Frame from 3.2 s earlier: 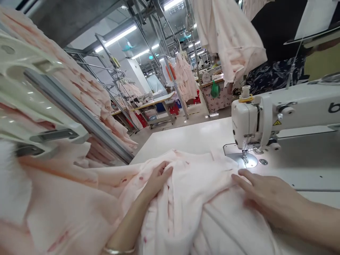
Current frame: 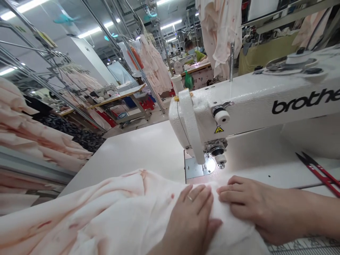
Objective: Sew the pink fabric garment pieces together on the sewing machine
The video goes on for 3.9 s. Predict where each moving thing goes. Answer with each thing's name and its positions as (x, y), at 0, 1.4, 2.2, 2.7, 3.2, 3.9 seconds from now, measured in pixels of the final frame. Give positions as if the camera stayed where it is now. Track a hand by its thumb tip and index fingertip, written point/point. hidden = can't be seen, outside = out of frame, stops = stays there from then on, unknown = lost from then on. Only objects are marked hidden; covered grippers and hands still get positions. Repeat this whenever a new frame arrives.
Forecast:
pale pink fabric garment: (133, 220) (134, 183) (91, 216) (97, 213) (98, 217) outside
left hand: (213, 212)/(213, 192) (197, 178)/(202, 167) (198, 184)/(201, 170) (197, 184)/(201, 171) (160, 150)/(165, 140) (207, 160)/(203, 168)
right hand: (246, 222)/(241, 222) (231, 197)/(219, 192) unknown

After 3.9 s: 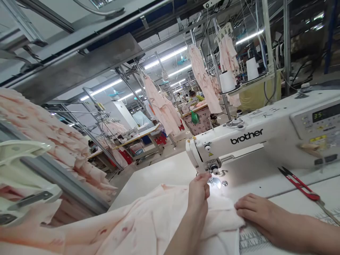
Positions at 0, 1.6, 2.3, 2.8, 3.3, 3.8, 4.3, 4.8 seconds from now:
pale pink fabric garment: (146, 223) (155, 224) (158, 225) (161, 219) (163, 214) (167, 210) (173, 202) (173, 200)
red thread snips: (299, 184) (299, 184) (297, 177) (253, 195) (240, 180) (272, 159) stops
left hand: (207, 171)/(208, 178) (226, 218)/(228, 222) (223, 205)/(226, 213) (222, 205)/(226, 211) (221, 209)/(225, 218) (210, 183)/(212, 187) (209, 181)/(210, 188) (209, 183)/(209, 187)
right hand: (257, 220)/(237, 220) (212, 172)/(212, 175) (288, 181)/(306, 185) (250, 196)/(244, 187) (237, 179)/(237, 177) (226, 196)/(226, 194) (229, 180)/(238, 185) (229, 180)/(238, 185)

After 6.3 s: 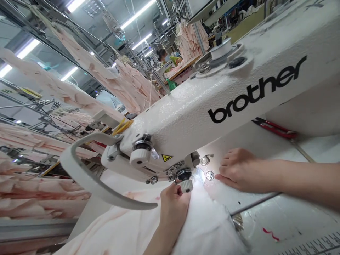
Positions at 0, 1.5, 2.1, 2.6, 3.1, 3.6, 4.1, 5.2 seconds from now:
pale pink fabric garment: (138, 228) outside outside (114, 239) (119, 228) (113, 234) outside (113, 254)
left hand: (187, 187)/(187, 195) (184, 191)/(184, 185) (185, 231)/(192, 235) (180, 183)/(182, 188) (182, 180)/(185, 181) (174, 180)/(178, 179) (180, 233)/(190, 229) (195, 227)/(203, 223)
right hand: (217, 175)/(227, 178) (196, 182)/(202, 185) (207, 217)/(203, 217) (206, 218)/(198, 212) (206, 217)/(208, 215) (206, 218)/(198, 210) outside outside

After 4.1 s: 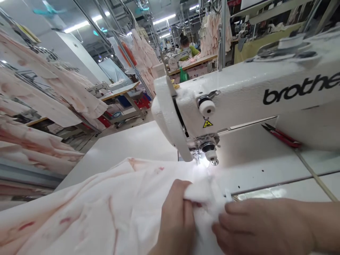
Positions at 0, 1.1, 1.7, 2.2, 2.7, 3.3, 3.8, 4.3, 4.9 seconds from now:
pale pink fabric garment: (120, 212) (122, 200) (119, 196) (123, 185) (127, 181) (131, 180) (123, 188) (123, 189) (129, 183)
left hand: (184, 197)/(194, 196) (199, 194)/(203, 195) (196, 197)/(203, 188) (190, 184)/(197, 169) (194, 188)/(199, 189) (203, 195)/(202, 200) (199, 201)/(201, 201) (197, 195)/(198, 199) (200, 187)/(199, 197)
right hand: (239, 252)/(230, 241) (225, 223)/(219, 231) (209, 202)/(203, 195) (206, 183)/(212, 182) (221, 192)/(214, 195) (220, 195)/(214, 198) (214, 185)/(211, 189) (208, 181)/(208, 185) (223, 195)/(222, 202)

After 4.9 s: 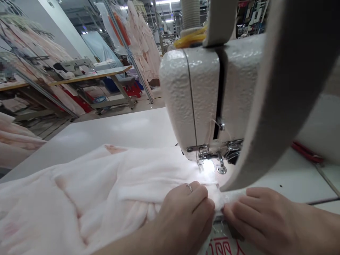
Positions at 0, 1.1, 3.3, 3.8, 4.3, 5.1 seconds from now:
pale pink fabric garment: (101, 198) (69, 245) (88, 204) (84, 201) (64, 223) hidden
left hand: (211, 209)/(207, 221) (205, 233)/(218, 221) (179, 170)/(196, 169) (179, 171)/(198, 171) (190, 177)/(199, 173) outside
right hand: (245, 224)/(238, 229) (225, 207)/(230, 215) unknown

